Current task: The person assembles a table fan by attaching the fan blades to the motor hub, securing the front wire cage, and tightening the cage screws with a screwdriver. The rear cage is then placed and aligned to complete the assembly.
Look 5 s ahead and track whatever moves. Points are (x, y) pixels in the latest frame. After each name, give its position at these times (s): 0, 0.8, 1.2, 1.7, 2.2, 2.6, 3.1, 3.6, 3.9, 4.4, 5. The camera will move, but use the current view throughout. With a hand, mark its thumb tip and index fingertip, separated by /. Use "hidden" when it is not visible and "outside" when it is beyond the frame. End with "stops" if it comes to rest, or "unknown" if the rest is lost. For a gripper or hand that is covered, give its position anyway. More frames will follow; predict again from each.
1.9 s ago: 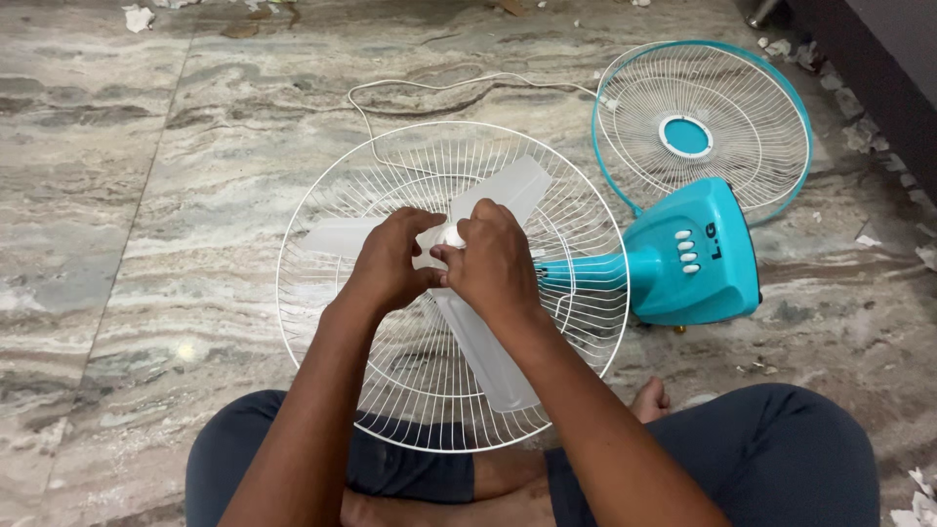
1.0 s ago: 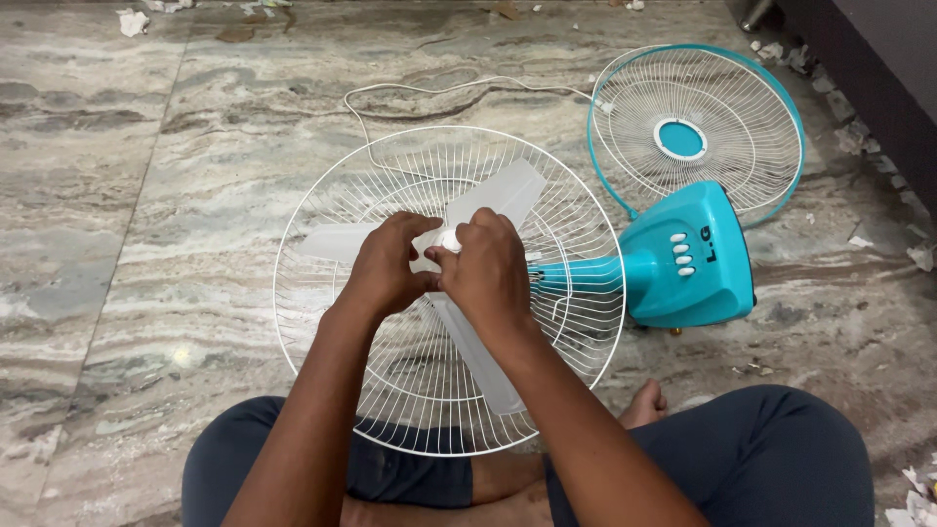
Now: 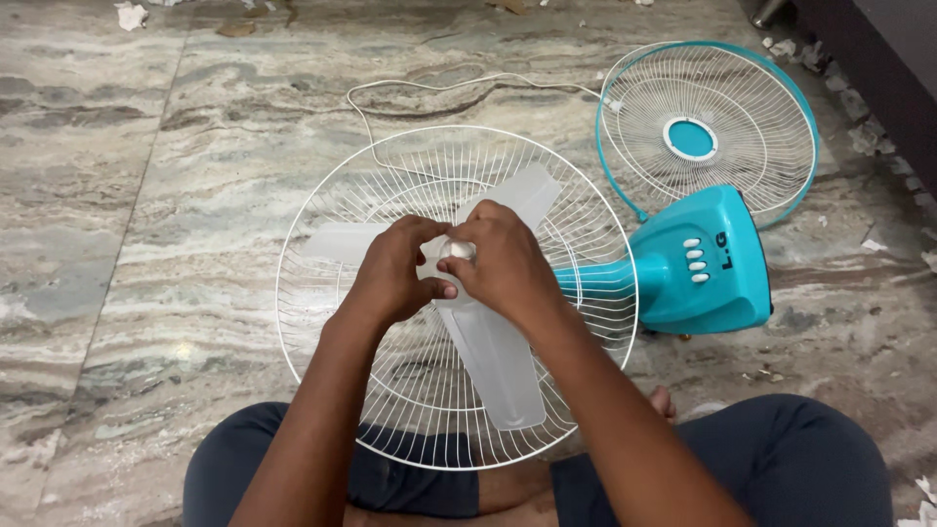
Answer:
translucent three-blade fan rotor: (457, 275) (458, 277) (456, 272) (463, 260) (463, 265) (464, 267) (464, 267) (463, 264) (461, 256) stops
left hand: (455, 301)/(450, 230) (453, 300)/(454, 230) (455, 295)/(451, 233) (466, 272)/(453, 225) (373, 232)/(365, 200) (384, 234)/(377, 206) (460, 268)/(454, 235) (465, 269)/(460, 228) (485, 251)/(475, 211) (573, 225)/(566, 190) (607, 200)/(598, 170)
right hand: (444, 268)/(452, 243) (451, 267)/(458, 257) (445, 265)/(452, 235) (476, 267)/(484, 235) (504, 291)/(524, 263) (531, 272)/(538, 241) (484, 296)/(500, 266) (486, 285)/(504, 251) (492, 283)/(515, 230) (572, 257)/(579, 220) (758, 158)/(752, 147)

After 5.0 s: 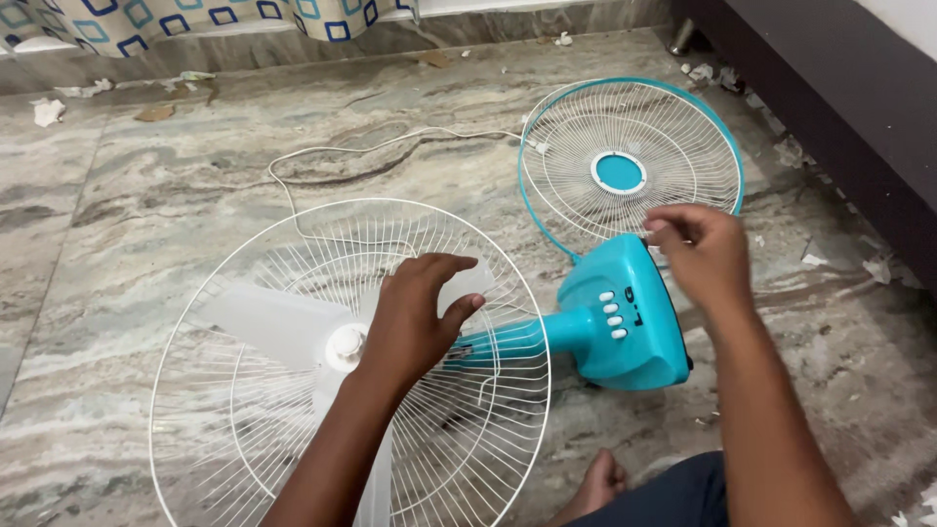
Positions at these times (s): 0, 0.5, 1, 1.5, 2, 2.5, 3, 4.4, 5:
teal table fan with white rear cage: (468, 348) (468, 348) (468, 348) (468, 348) (468, 348) (468, 348) (468, 348) (439, 362) (432, 345)
teal plastic cage ring: (631, 173) (631, 173) (639, 174) (659, 176) (539, 162) (359, 251) (350, 352) (368, 359) (382, 299)
left hand: (482, 299)/(472, 264) (470, 303)/(458, 265) (460, 302)/(448, 261) (438, 301)/(424, 264) (367, 279)/(359, 245) (164, 355)/(142, 315) (124, 438)/(107, 405) (171, 434)/(152, 398) (175, 385)/(167, 356)
right hand: (656, 225)/(649, 212) (641, 268)/(613, 304) (643, 280)/(610, 299) (640, 250)/(650, 248) (610, 231)/(605, 223) (445, 414)/(416, 416) (408, 444)/(422, 411) (514, 328)/(525, 289) (526, 294)/(522, 250)

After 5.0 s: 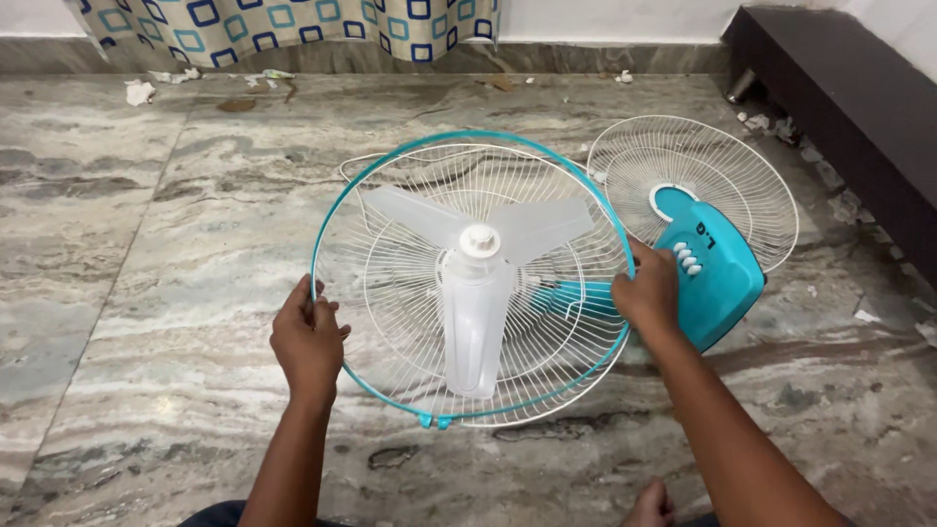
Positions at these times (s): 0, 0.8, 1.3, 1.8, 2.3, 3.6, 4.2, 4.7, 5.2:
left hand: (321, 301)/(314, 279) (320, 301)/(309, 280) (318, 294)/(305, 275) (316, 291)/(304, 272) (317, 289)/(307, 270) (313, 293)/(305, 273) (316, 296)/(304, 278) (330, 305)/(312, 282) (338, 324)/(299, 297)
right hand: (620, 269)/(621, 228) (620, 266)/(625, 245) (625, 260)/(628, 245) (624, 258)/(630, 243) (626, 258)/(631, 244) (625, 260)/(632, 244) (627, 271)/(630, 255) (622, 284)/(628, 260) (613, 306)/(621, 270)

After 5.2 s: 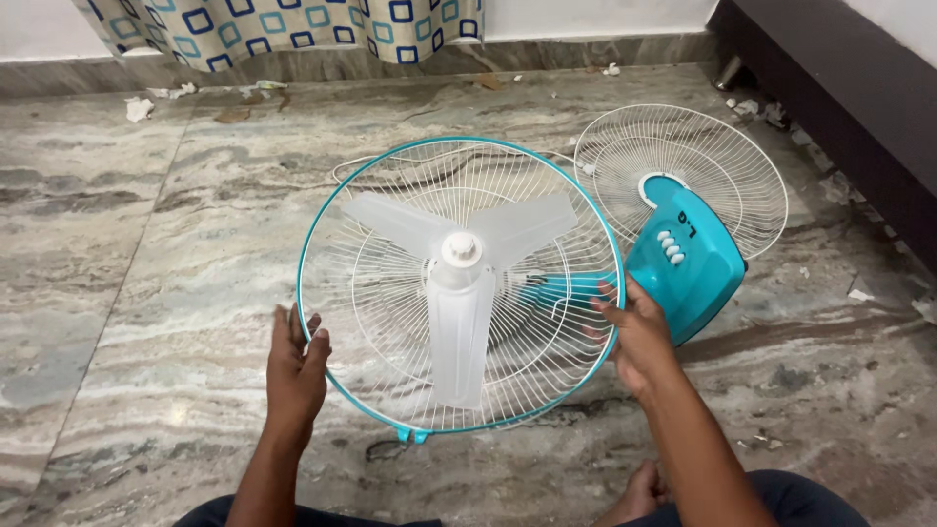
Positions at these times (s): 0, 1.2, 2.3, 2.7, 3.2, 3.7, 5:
yellow-handled screwdriver: hidden (669, 384) (669, 384) (669, 384) (665, 353) (630, 386) (614, 404)
left hand: (323, 332)/(283, 306) (424, 412)/(339, 376) (400, 395)/(335, 370) (402, 404)/(338, 372) (400, 402)/(349, 380) (373, 400)/(359, 380) (444, 435)/(450, 430)
right hand: (601, 303)/(609, 266) (561, 372)/(564, 341) (548, 369)/(586, 313) (566, 370)/(591, 323) (641, 379)/(660, 368) (612, 389)/(620, 360) (610, 388)/(605, 361)

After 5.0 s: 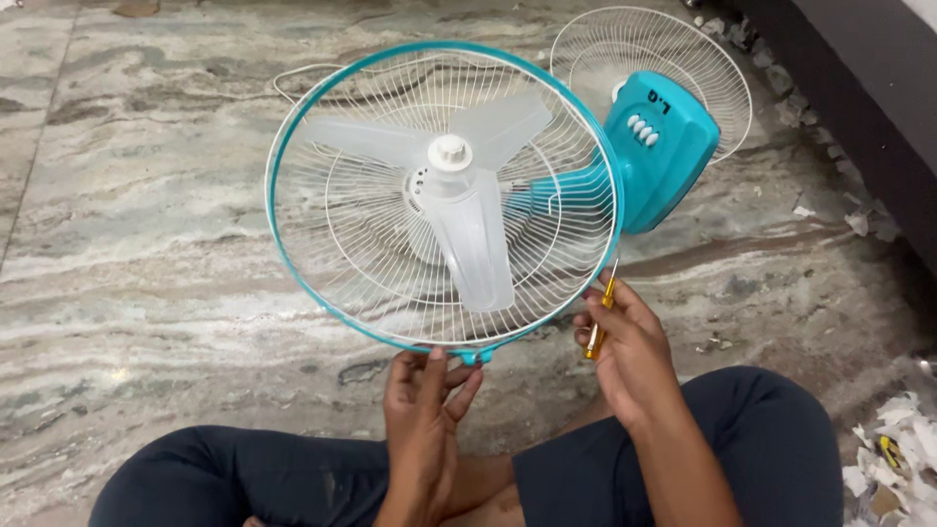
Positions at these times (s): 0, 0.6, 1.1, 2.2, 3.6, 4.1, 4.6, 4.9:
yellow-handled screwdriver: (603, 310) (546, 377) (545, 357) (539, 355) stops
left hand: (433, 354)/(437, 350) (445, 351)/(452, 337) (454, 355)/(446, 341) (450, 356)/(446, 344) (462, 358)/(456, 345) (465, 359)/(455, 342) (467, 359)/(457, 345) (470, 359)/(466, 347)
right hand: (595, 300)/(588, 276) (555, 382)/(536, 366) (557, 368)/(554, 337) (544, 363)/(547, 348) (546, 351)/(546, 334) (542, 360)/(541, 338) (548, 352)/(544, 338) (548, 351)/(545, 336)

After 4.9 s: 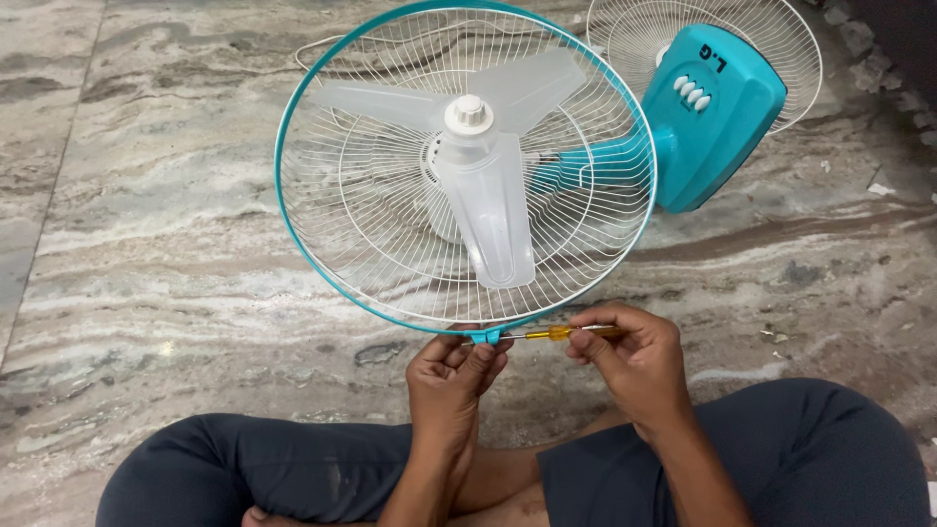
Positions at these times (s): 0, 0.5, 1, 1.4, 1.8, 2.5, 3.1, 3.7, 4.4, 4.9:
yellow-handled screwdriver: (562, 334) (561, 333) (562, 334) (562, 335) (562, 333) (562, 334) (559, 331) (559, 336) (564, 335) (596, 311)
right hand: (573, 335)/(571, 319) (571, 334)/(569, 320) (571, 338)/(569, 322) (570, 339)/(569, 322) (571, 336)/(570, 321) (572, 338)/(571, 323) (563, 343)/(565, 320) (564, 334)/(561, 329) (566, 348)/(568, 330) (614, 324)/(618, 316)

